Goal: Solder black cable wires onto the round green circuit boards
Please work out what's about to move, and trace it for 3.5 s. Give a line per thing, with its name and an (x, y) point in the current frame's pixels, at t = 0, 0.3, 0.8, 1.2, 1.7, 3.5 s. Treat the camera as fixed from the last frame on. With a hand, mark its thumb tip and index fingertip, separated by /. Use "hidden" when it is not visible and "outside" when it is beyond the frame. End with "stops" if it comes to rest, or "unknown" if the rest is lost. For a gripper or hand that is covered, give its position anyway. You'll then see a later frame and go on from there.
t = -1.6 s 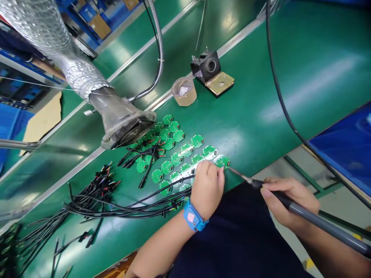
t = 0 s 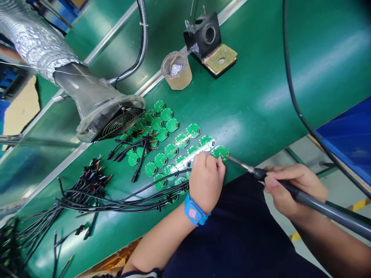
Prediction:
soldering iron: (297, 195) (294, 193) (292, 194) (322, 165) (298, 147) hidden
long black cable: (132, 195) (131, 195) (131, 196) (122, 199) (114, 208) hidden
left hand: (218, 160)/(218, 167) (218, 161)/(220, 163) (216, 158)/(218, 163) (215, 158)/(217, 163) (216, 162)/(214, 163) (151, 213)/(147, 205)
right hand: (263, 181)/(269, 177) (258, 178)/(263, 175) (254, 175)/(258, 173) (289, 149)/(298, 153) (259, 144)/(265, 142) unknown

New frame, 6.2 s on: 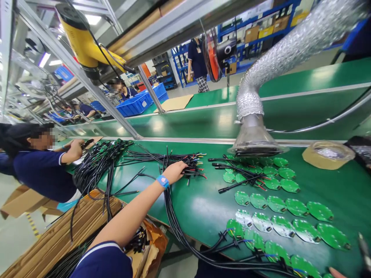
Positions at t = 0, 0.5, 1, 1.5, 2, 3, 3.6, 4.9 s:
soldering iron: hidden hidden outside outside outside (324, 271) (321, 272) outside
bunch of short black cables with red leads: (188, 168) (172, 160) (235, 178) (247, 189) (239, 188) (242, 186) stops
left hand: (181, 173)/(187, 169) (171, 159)/(169, 156) (231, 184)/(235, 176) (251, 198)/(252, 195) (259, 198)/(252, 196) (242, 228)/(240, 229) stops

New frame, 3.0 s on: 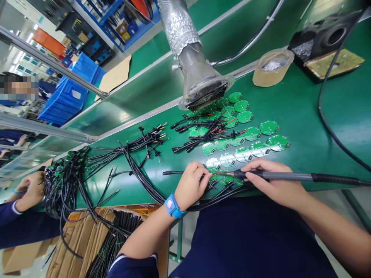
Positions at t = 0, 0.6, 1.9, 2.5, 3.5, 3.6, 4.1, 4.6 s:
soldering iron: (270, 175) (267, 177) (273, 180) (277, 179) (312, 174) (305, 175) (302, 175) (301, 175)
left hand: (211, 175)/(210, 177) (211, 175)/(210, 177) (212, 177)/(212, 177) (212, 176)/(211, 178) (208, 130)/(209, 134) (212, 144)/(215, 147) (227, 174)/(228, 176) (228, 174)/(228, 176)
right hand: (247, 173)/(244, 172) (246, 175)/(243, 173) (248, 177)/(245, 174) (255, 175)/(252, 174) (276, 168)/(278, 165) (272, 170)/(275, 168) (265, 173)/(268, 174) (267, 174)/(269, 173)

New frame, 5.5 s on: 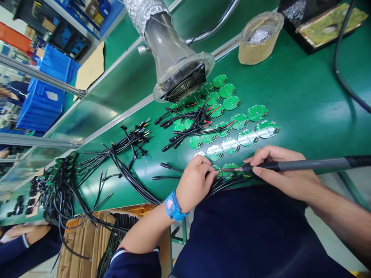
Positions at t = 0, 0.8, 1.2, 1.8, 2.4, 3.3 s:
soldering iron: (290, 165) (313, 165) (325, 165) (322, 161) (319, 158) (318, 157)
short black connector cable: hidden hidden hidden (206, 152) (201, 157) (199, 159)
left hand: (216, 172)/(216, 175) (217, 171)/(215, 178) (221, 172)/(214, 175) (238, 155)/(238, 158) (235, 168)/(233, 171) (236, 167)/(234, 173)

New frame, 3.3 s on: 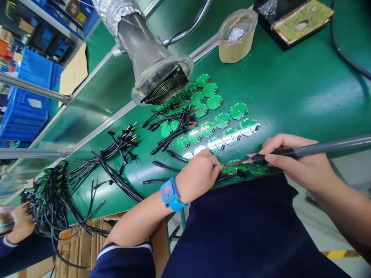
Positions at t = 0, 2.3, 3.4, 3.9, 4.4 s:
soldering iron: (293, 153) hidden (337, 165) (343, 170) (339, 173)
short black connector cable: (187, 161) hidden (180, 178) stops
short black connector cable: hidden (169, 137) (200, 167) (192, 162) (186, 166)
left hand: (221, 167)/(221, 173) (197, 111)/(197, 111) (238, 164)/(237, 167) (240, 167)/(239, 169) (238, 164)/(236, 171)

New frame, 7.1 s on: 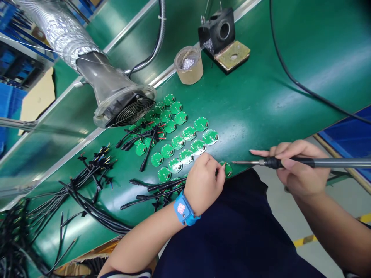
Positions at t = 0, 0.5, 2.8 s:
right hand: (279, 159)/(282, 161) (274, 162)/(275, 163) unknown

